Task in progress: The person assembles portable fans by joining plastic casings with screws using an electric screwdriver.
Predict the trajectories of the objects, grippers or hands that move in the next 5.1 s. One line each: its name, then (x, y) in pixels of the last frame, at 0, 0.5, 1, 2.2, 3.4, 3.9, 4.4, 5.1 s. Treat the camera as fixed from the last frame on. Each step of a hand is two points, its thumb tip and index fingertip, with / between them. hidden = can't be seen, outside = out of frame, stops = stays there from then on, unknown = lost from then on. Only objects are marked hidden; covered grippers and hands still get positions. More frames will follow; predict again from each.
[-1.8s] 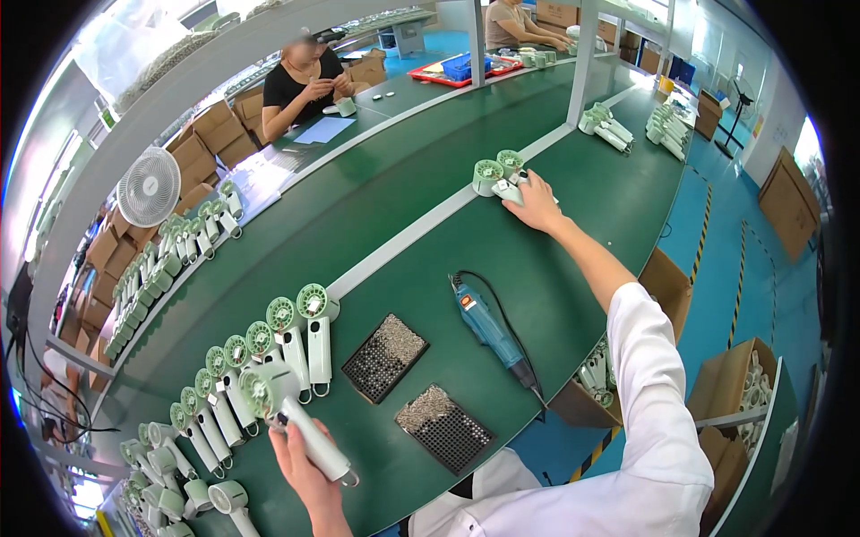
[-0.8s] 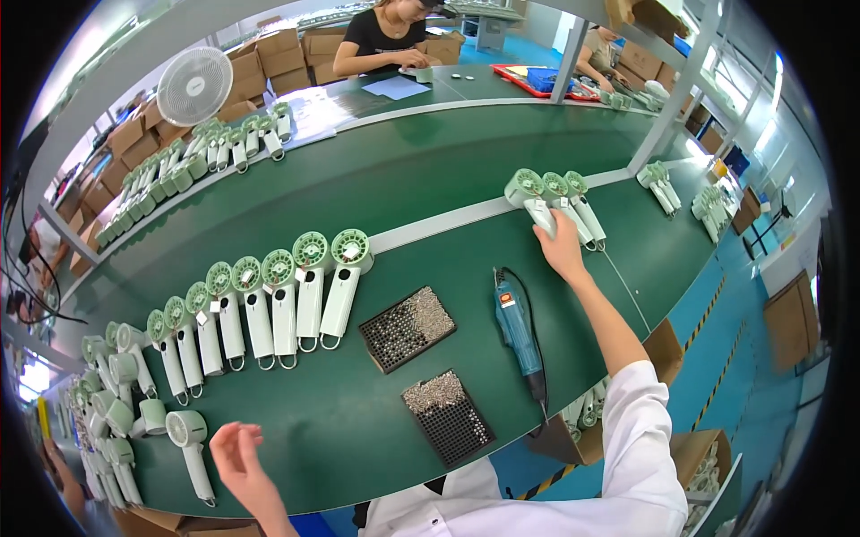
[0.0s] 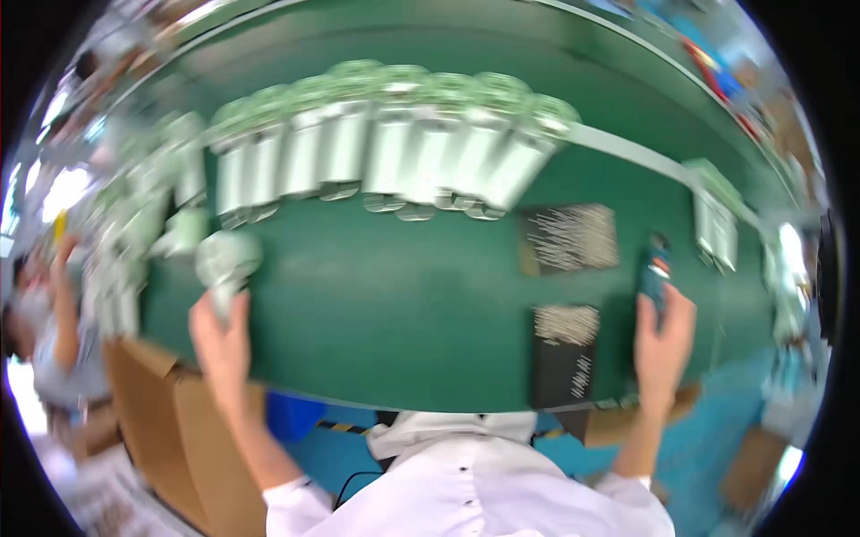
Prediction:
mint green handheld fan: (224, 282) (204, 304) (413, 309) (464, 304) (472, 304) (470, 302) (471, 310) (477, 362)
teal electric screwdriver: (653, 289) (691, 330) (724, 382) (687, 390) (609, 429) (599, 434) (672, 435) (684, 400)
left hand: (235, 300)/(210, 292) (209, 304)/(222, 293) (418, 327)/(421, 289) (481, 323)/(465, 283) (504, 327)/(488, 295) (503, 325)/(488, 294) (487, 337)/(489, 316) (475, 388)/(452, 360)
right hand: (651, 300)/(668, 285) (699, 317)/(686, 315) (733, 382)/(728, 342) (677, 366)/(688, 338) (617, 445)/(627, 383) (580, 444)/(599, 397) (695, 455)/(715, 401) (678, 375)/(691, 346)

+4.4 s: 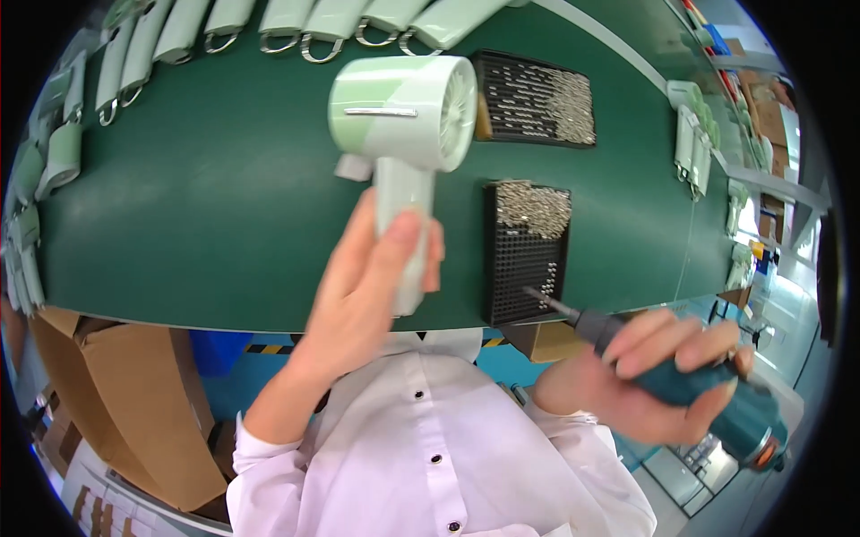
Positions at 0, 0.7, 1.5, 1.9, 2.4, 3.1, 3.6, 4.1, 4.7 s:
mint green handheld fan: (403, 181) (399, 265) (427, 289) (433, 293) (432, 291) (428, 291) (427, 292) (428, 290) (416, 273)
teal electric screwdriver: (685, 383) (684, 331) (671, 407) (634, 426) (629, 373) (654, 370) (665, 365) (660, 375) (648, 431)
left hand: (428, 224)/(428, 196) (410, 301)/(374, 260) (436, 308)/(401, 297) (437, 312)/(405, 299) (436, 316)/(402, 302) (432, 311)/(399, 298) (437, 306)/(401, 298) (437, 305)/(403, 297) (426, 290)/(387, 281)
right hand: (722, 415)/(750, 349) (687, 304)/(704, 270) (710, 453)/(751, 377) (651, 495)/(716, 419) (649, 403)/(684, 313) (648, 372)/(685, 288) (678, 494)/(692, 301) (680, 506)/(695, 327) (693, 530)/(721, 416)

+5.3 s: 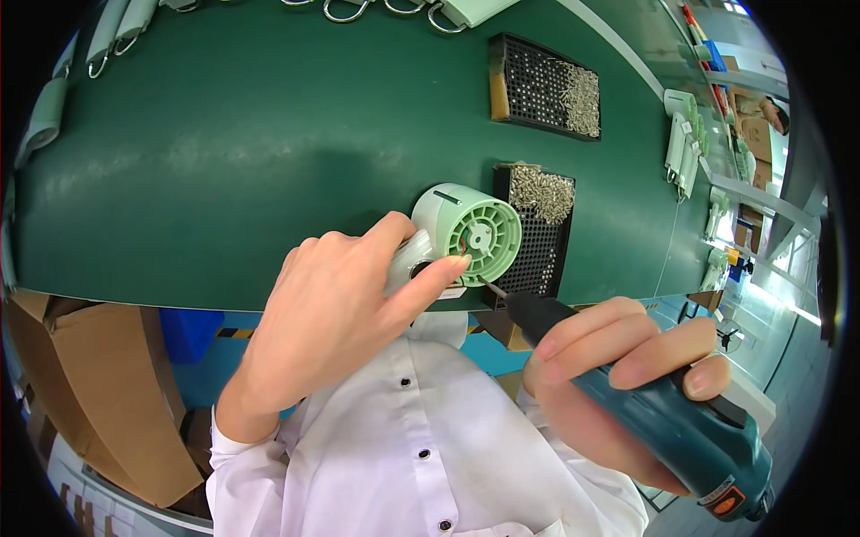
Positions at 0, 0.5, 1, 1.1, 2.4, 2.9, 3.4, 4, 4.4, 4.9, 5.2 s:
mint green handheld fan: (429, 250) (422, 248) (425, 247) (426, 248) (431, 262) (432, 262) (434, 263) (432, 264) (440, 262) (446, 262) (448, 260)
teal electric screwdriver: (645, 407) (635, 399) (622, 405) (632, 408) (681, 327) (679, 328) (681, 327) (686, 343) (673, 374) (634, 342) (619, 335)
left hand: (439, 269)/(395, 263) (432, 266)/(392, 259) (442, 263)/(398, 257) (440, 264)/(396, 257) (448, 276)/(403, 270) (450, 273)/(405, 269) (452, 273)/(406, 269) (440, 276)/(409, 267) (449, 279)/(408, 267) (456, 283)/(410, 271) (459, 284)/(409, 273)
right hand: (672, 511)/(702, 368) (651, 522)/(676, 363) (605, 458)/(629, 370) (611, 444)/(633, 361) (688, 301)/(697, 275) (691, 305)/(696, 279) (695, 302)/(694, 280) (718, 351)/(720, 308) (728, 443)/(753, 352) (668, 391)/(682, 271) (652, 375)/(662, 280)

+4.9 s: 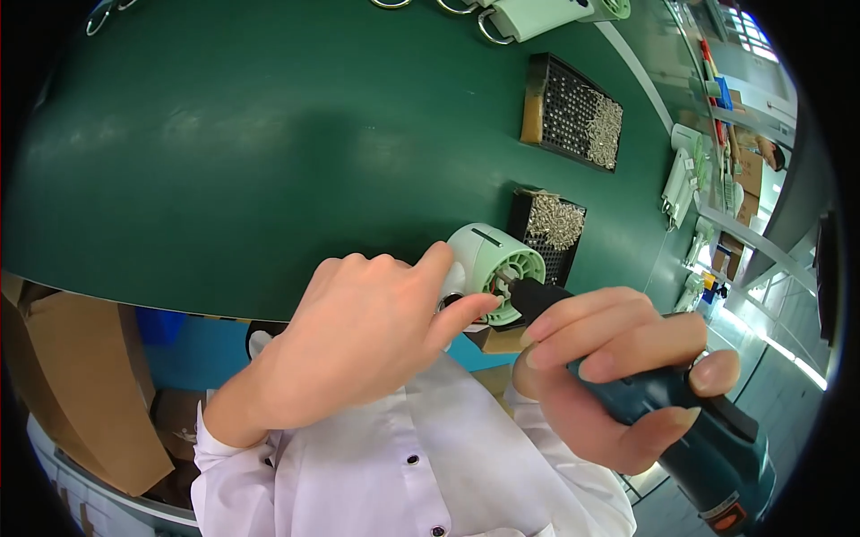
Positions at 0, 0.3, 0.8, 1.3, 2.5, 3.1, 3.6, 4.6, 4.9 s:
mint green handheld fan: (460, 282) (462, 280) (458, 265) (442, 244) (447, 244) (452, 238) (453, 227) (410, 198) (429, 178)
teal electric screwdriver: (658, 403) (648, 396) (679, 382) (740, 239) (736, 354) (733, 322) (732, 297) (678, 364) (674, 365)
left hand: (469, 305)/(421, 286) (472, 306)/(420, 289) (464, 290)/(419, 268) (462, 259)/(409, 249) (457, 262)/(406, 252) (478, 254)/(409, 248) (478, 243)/(410, 238) (422, 243)/(385, 174) (412, 206)/(422, 198)
right hand: (676, 440)/(707, 355) (667, 429)/(689, 358) (693, 442)/(729, 369) (758, 204)/(744, 181) (776, 391)/(799, 328) (748, 324)/(753, 258) (744, 292)/(745, 235) (682, 345)/(695, 321) (678, 339)/(685, 321)

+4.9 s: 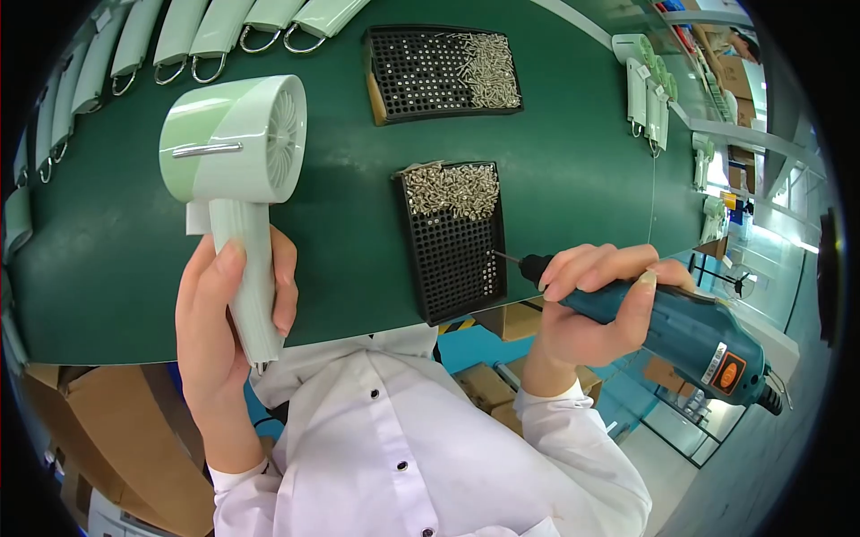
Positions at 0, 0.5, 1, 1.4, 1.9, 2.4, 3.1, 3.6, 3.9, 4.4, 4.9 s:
mint green handheld fan: (242, 215) (294, 217) (271, 206) (265, 199) (543, 83) (584, 107) stops
teal electric screwdriver: (656, 322) (657, 341) (551, 437) (616, 396) (666, 373) (652, 354) (598, 260) (616, 261) (639, 249) (632, 269) (643, 258)
left hand: (231, 243)/(276, 225) (316, 234)/(321, 208) (248, 186)/(325, 180) (278, 221)/(301, 180) (562, 147)/(506, 64) (595, 153)/(568, 82) unknown
right hand: (654, 285)/(657, 258) (680, 316)/(683, 288) (638, 487)/(644, 408) (674, 415)/(695, 342) (687, 370)/(697, 342) (694, 360)/(685, 349) (713, 285)/(692, 266) (716, 256)/(710, 231) (684, 207)/(667, 197) (673, 217)/(659, 207) (666, 208)/(649, 195)

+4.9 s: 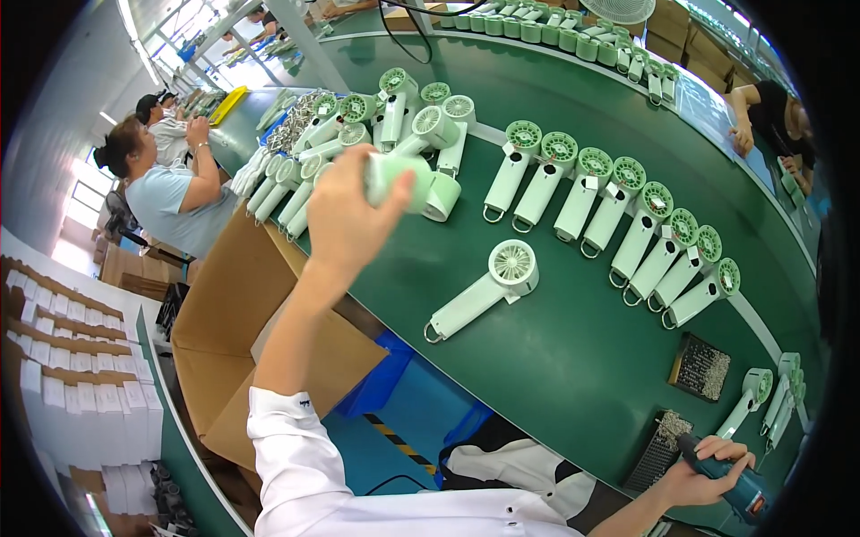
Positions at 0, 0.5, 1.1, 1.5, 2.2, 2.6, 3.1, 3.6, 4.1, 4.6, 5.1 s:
teal electric screwdriver: (726, 478) (723, 488) (723, 489) (724, 480) (725, 473) (727, 492) (723, 497) (707, 504) (688, 489) (679, 481) (715, 512)
mint green handheld fan: (390, 184) (456, 269) (452, 274) stops
mint green handheld fan: (438, 196) (438, 196) (420, 192) (412, 235) (433, 247) stops
mint green handheld fan: (419, 137) (419, 137) (419, 137) (419, 137) (419, 137) (411, 141) (582, 318) (623, 387) (622, 387) (619, 383) (643, 392)
left hand: (404, 173)/(372, 152) (488, 221)/(453, 225) (388, 204)/(395, 181) (418, 256)/(401, 232) (405, 184)/(389, 168) (417, 155)/(397, 136) (552, 330)/(560, 289) (627, 411)/(625, 383) (634, 411)/(626, 386) (633, 409)/(623, 395) (620, 417)/(615, 398)
right hand: (743, 455)/(740, 451) (744, 467)/(742, 463) (744, 467)/(741, 464) (744, 458)/(737, 455) (745, 451)/(740, 448) (749, 469)/(748, 462) (744, 489)/(742, 477) (728, 518)/(745, 482) (695, 508)/(714, 470) (675, 491)/(693, 464) (731, 518)/(748, 490)

